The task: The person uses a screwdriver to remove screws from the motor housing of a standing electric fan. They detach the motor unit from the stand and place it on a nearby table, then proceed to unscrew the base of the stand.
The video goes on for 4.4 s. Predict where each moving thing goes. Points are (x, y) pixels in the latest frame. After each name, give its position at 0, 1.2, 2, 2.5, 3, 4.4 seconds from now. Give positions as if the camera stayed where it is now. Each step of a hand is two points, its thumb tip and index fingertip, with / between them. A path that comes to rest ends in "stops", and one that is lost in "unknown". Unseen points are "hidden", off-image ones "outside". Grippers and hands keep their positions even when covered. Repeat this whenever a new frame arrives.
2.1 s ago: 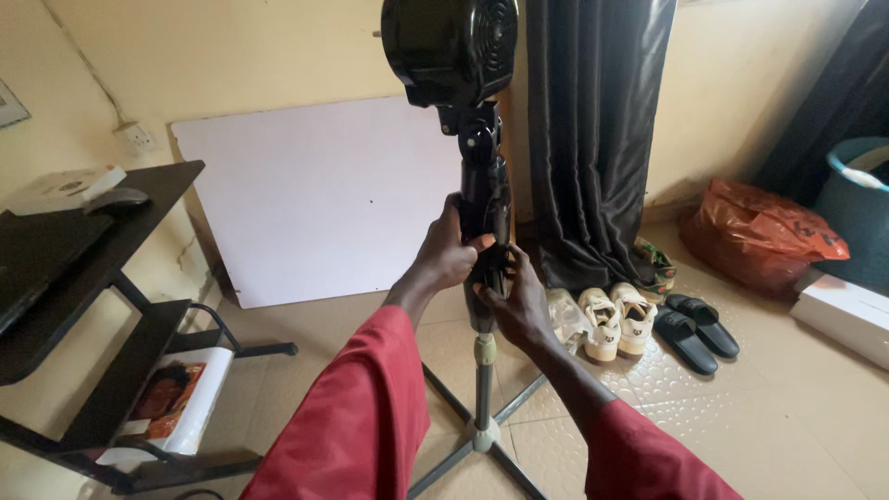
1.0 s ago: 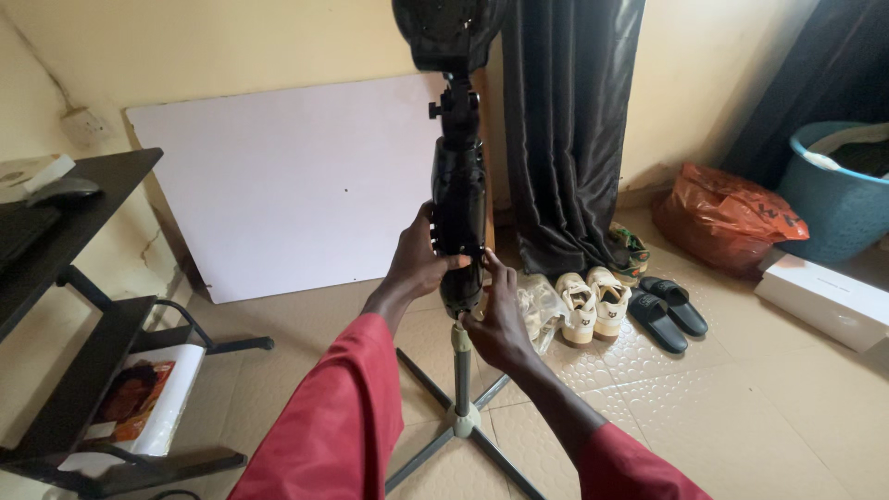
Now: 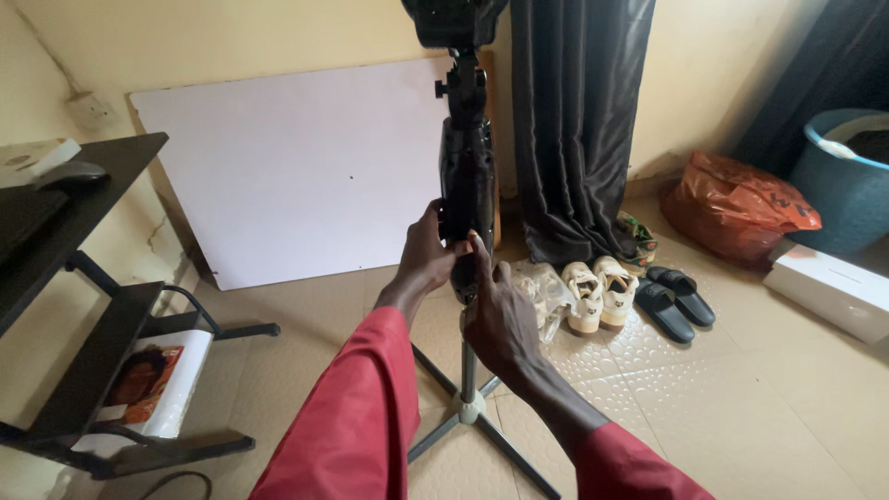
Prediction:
black standing fan body on stand: (468, 206) (489, 228) stops
left hand: (470, 243)/(453, 209) (646, 494)/(601, 418) outside outside outside outside
right hand: (481, 302)/(482, 229) outside unknown

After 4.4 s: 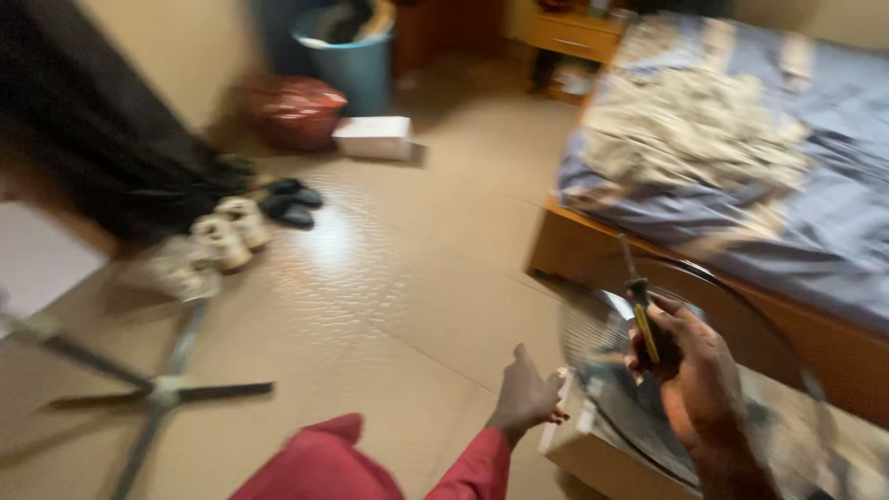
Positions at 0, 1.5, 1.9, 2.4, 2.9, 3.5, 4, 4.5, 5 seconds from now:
black standing fan body on stand: (49, 340) outside outside outside outside outside stops
black and yellow screwdriver: (642, 308) (17, 218) (8, 218) outside (2, 216) outside outside (22, 217) (2, 217)
left hand: (562, 369)/(524, 345) outside outside outside outside outside outside outside outside
right hand: (664, 312)/(639, 303) (11, 232)/(8, 208) outside outside outside/(1, 204) outside outside (22, 236)/(46, 229) outside/(15, 240)

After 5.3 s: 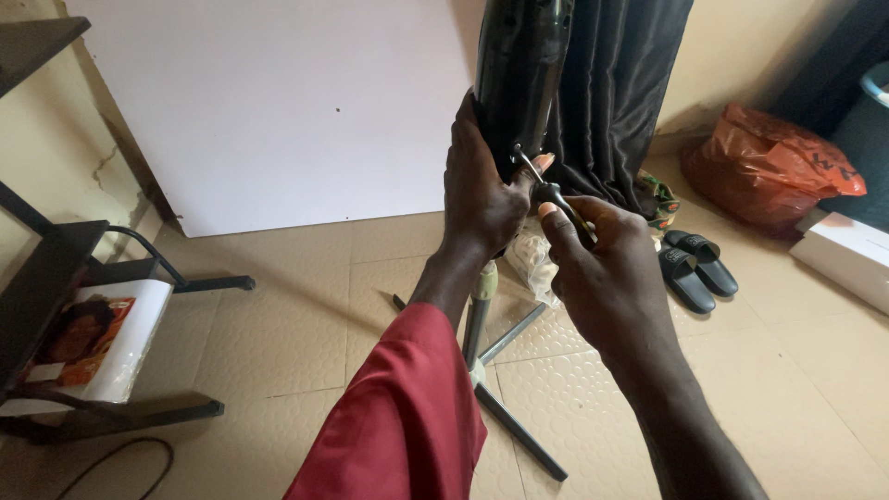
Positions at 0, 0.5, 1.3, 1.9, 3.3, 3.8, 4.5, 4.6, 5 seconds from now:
black and yellow screwdriver: (556, 200) (555, 201) (547, 214) (545, 213) (565, 189) (564, 196) (533, 224) stops
right hand: (544, 210)/(543, 209) (543, 213)/(546, 209) (566, 216)/(527, 228) (561, 212)/(526, 227) (562, 206)/(572, 192) (578, 194)/(547, 225) (550, 214)/(513, 228) (548, 214)/(512, 230) (547, 208)/(513, 218)

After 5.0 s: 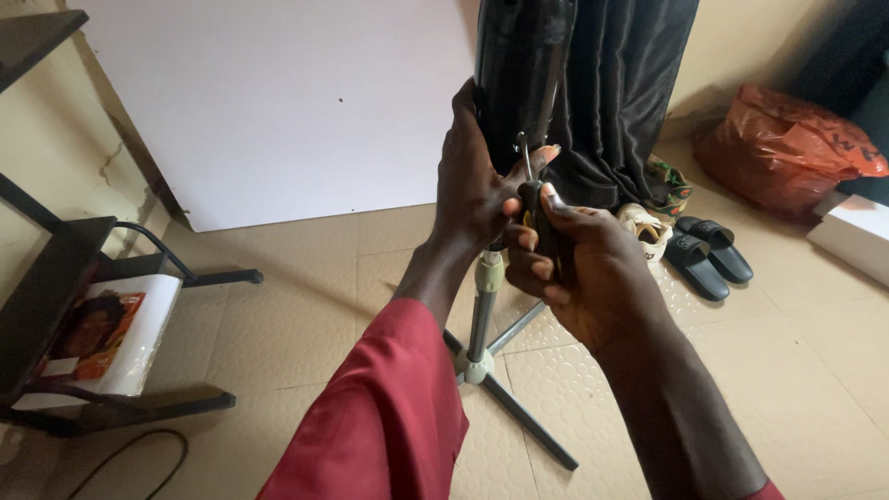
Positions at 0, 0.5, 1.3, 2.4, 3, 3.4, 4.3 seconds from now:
black and yellow screwdriver: (535, 208) (538, 190) (539, 237) (520, 215) (516, 212) (528, 216) (533, 220)
right hand: (552, 197)/(516, 208) (541, 196)/(523, 223) (554, 206)/(519, 233) (544, 194)/(504, 209) (542, 193)/(507, 202) (533, 181)/(504, 223) (546, 195)/(511, 218)

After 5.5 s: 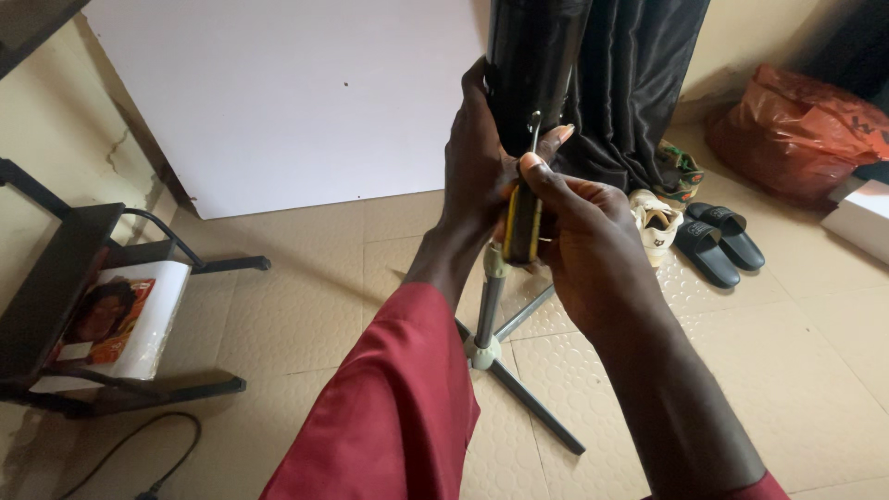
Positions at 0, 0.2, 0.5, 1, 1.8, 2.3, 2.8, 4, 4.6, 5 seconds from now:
black and yellow screwdriver: (525, 197) (544, 193) (572, 171) (568, 201) (620, 191) (541, 206) (531, 199) (522, 197) (586, 163) (584, 153)
right hand: (537, 159)/(505, 198) (530, 172)/(528, 201) (550, 181)/(584, 179) (582, 163)/(539, 197) (645, 169)/(615, 167) (548, 184)/(513, 209) (540, 171)/(505, 198) (528, 161)/(499, 188) (570, 177)/(590, 162) (583, 164)/(569, 183)

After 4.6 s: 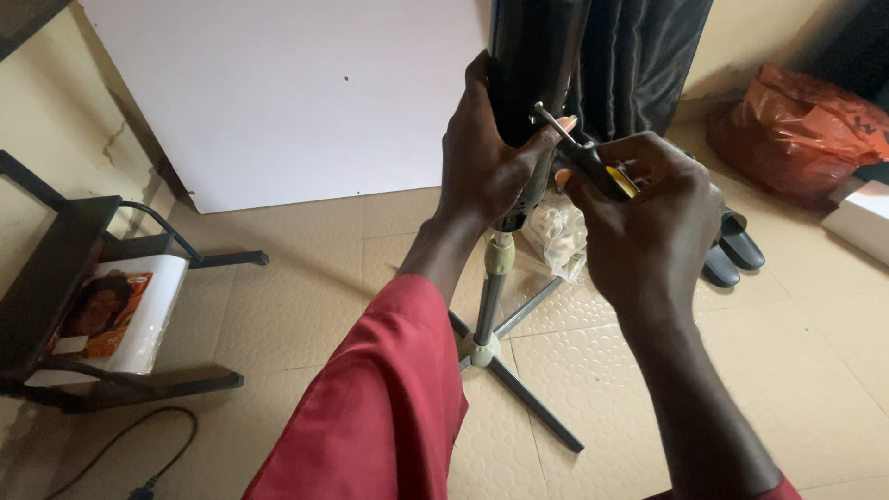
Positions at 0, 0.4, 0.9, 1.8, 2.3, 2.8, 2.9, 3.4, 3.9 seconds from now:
black and yellow screwdriver: (589, 160) (587, 150) (544, 198) (587, 202) (591, 175) (585, 185) (585, 188) (585, 190) (571, 200)
left hand: (564, 123)/(504, 50) (562, 124)/(504, 57) (568, 126)/(507, 60) (565, 130)/(494, 50) (530, 119)/(527, 88) (545, 110)/(541, 91) (546, 111)/(542, 96) (538, 102)/(525, 92) (552, 123)/(476, 35)
right hand: (572, 175)/(592, 159) (586, 161)/(571, 181) (555, 168)/(516, 200) (581, 158)/(571, 178) (581, 176)/(577, 173) (576, 178)/(572, 174) (574, 180)/(571, 173) (573, 183)/(567, 175) (563, 174)/(554, 172)

